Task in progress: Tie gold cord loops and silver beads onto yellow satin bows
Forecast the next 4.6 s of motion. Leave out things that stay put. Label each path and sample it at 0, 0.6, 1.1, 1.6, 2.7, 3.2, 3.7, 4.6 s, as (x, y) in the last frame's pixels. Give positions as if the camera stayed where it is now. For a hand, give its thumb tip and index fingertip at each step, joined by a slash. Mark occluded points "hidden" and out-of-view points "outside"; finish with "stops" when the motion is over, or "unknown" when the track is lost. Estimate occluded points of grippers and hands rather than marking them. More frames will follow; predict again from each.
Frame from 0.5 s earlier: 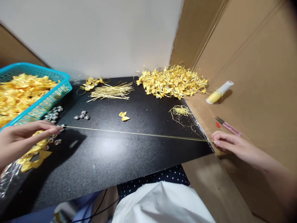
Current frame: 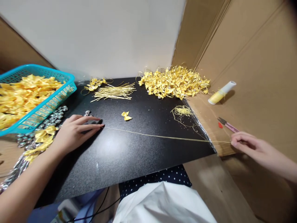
long gold cord: (162, 138) (156, 135) (159, 134) (160, 131) (158, 130) (156, 130) (155, 131) (153, 132)
pink thread snips: (230, 126) (231, 126) (231, 125) (231, 124) (220, 142) (229, 133) (234, 125) hidden
left hand: (97, 127)/(101, 127) (220, 139)/(219, 139) (214, 134)/(213, 142) (214, 132)/(214, 137) (212, 131)/(212, 139) (209, 130)/(211, 136) (212, 129)/(212, 137) (209, 127)/(203, 137)
right hand: (231, 141)/(233, 148) (223, 132)/(227, 138) (230, 129)/(230, 124) (232, 125)/(230, 129) (222, 141)/(209, 146) (229, 134)/(219, 135) (224, 129)/(222, 123) (212, 132)/(210, 135)

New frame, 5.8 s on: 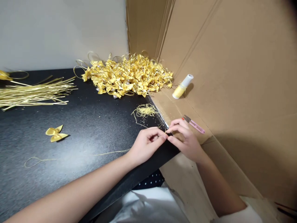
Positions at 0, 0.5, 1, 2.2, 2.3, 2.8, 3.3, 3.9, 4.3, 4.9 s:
left hand: (167, 136)/(166, 142) (166, 135)/(166, 141) (166, 137)/(166, 143) (165, 136)/(166, 142) (164, 136)/(166, 142) (162, 135)/(164, 144) (164, 135)/(162, 144) (164, 128)/(163, 136) (161, 126)/(160, 135) (161, 130)/(160, 137)
right hand: (168, 134)/(166, 134) (166, 136)/(170, 137) (166, 138)/(170, 138) (167, 135)/(171, 133) (168, 135)/(173, 133) (168, 136)/(175, 139) (169, 135)/(170, 139) (168, 136)/(164, 134) (165, 139)/(160, 130) (167, 138)/(161, 130)

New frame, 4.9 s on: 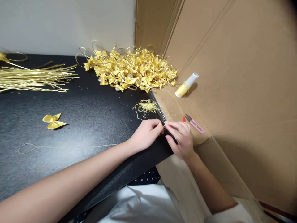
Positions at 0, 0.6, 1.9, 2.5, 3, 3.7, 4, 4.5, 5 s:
left hand: (162, 127)/(161, 134) (164, 129)/(163, 136) (166, 134)/(163, 142) (165, 133)/(162, 142) (165, 133)/(163, 141) (164, 134)/(164, 141) (166, 135)/(164, 142) stops
right hand: (167, 135)/(162, 127) (169, 130)/(168, 134) stops

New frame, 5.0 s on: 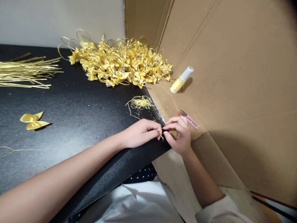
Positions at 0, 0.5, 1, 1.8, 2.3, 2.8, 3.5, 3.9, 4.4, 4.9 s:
pink thread snips: (190, 120) (190, 120) (190, 120) (190, 120) (190, 120) (190, 120) (190, 120) (190, 119) (189, 118) (173, 126)
left hand: (160, 133)/(158, 141) (160, 132)/(159, 139) (160, 130)/(162, 134) (161, 131)/(157, 128) (160, 133)/(157, 128) (157, 132)/(153, 131) (166, 135)/(166, 131) (162, 130)/(157, 137) (152, 120)/(151, 126) (153, 119)/(151, 126)
right hand: (164, 130)/(164, 131) (163, 137)/(166, 134) (167, 130)/(166, 133) (175, 125)/(175, 123) (161, 131)/(161, 125) (171, 131)/(173, 131) (174, 125)/(180, 128) (173, 120)/(175, 116) (187, 118)/(187, 119) (176, 115)/(174, 125)

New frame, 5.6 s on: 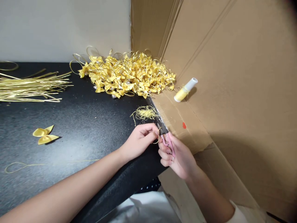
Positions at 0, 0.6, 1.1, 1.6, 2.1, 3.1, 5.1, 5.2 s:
long gold cord: (94, 160) (94, 160) (94, 160) (115, 156) (132, 154) (127, 153) (76, 213) (69, 217)
pink thread snips: (167, 138) (168, 137) (174, 136) (194, 126) (193, 128) (192, 130) stops
left hand: (158, 133)/(155, 141) (159, 134)/(157, 142) (158, 135)/(156, 141) (176, 173)/(174, 155) outside outside outside/(28, 155) outside/(34, 160)
right hand: (166, 130)/(161, 142) (168, 130)/(162, 140) (175, 129)/(167, 135) (191, 127)/(191, 125) (182, 130)/(185, 119) outside/(5, 167) (166, 212)/(169, 201) (152, 221)/(154, 206)

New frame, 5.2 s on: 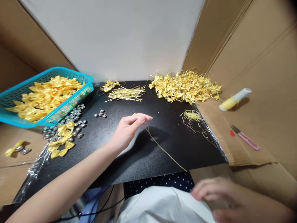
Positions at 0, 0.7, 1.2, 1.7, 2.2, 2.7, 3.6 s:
long gold cord: (163, 150) (164, 148) (166, 149) (165, 148) (167, 150) (168, 150) (171, 153)
yellow satin bow: (136, 115) (136, 118) (145, 117) (147, 122) (147, 124) stops
left hand: (146, 116)/(149, 121) (135, 118)/(131, 113) (147, 120)/(140, 120) (147, 125)/(144, 126) (147, 126)/(143, 127) (147, 126)/(143, 128) (145, 128)/(144, 129)
right hand: (202, 190)/(201, 184) (155, 117)/(160, 127) (153, 125)/(155, 134) (153, 127)/(155, 136) (152, 129)/(154, 137) stops

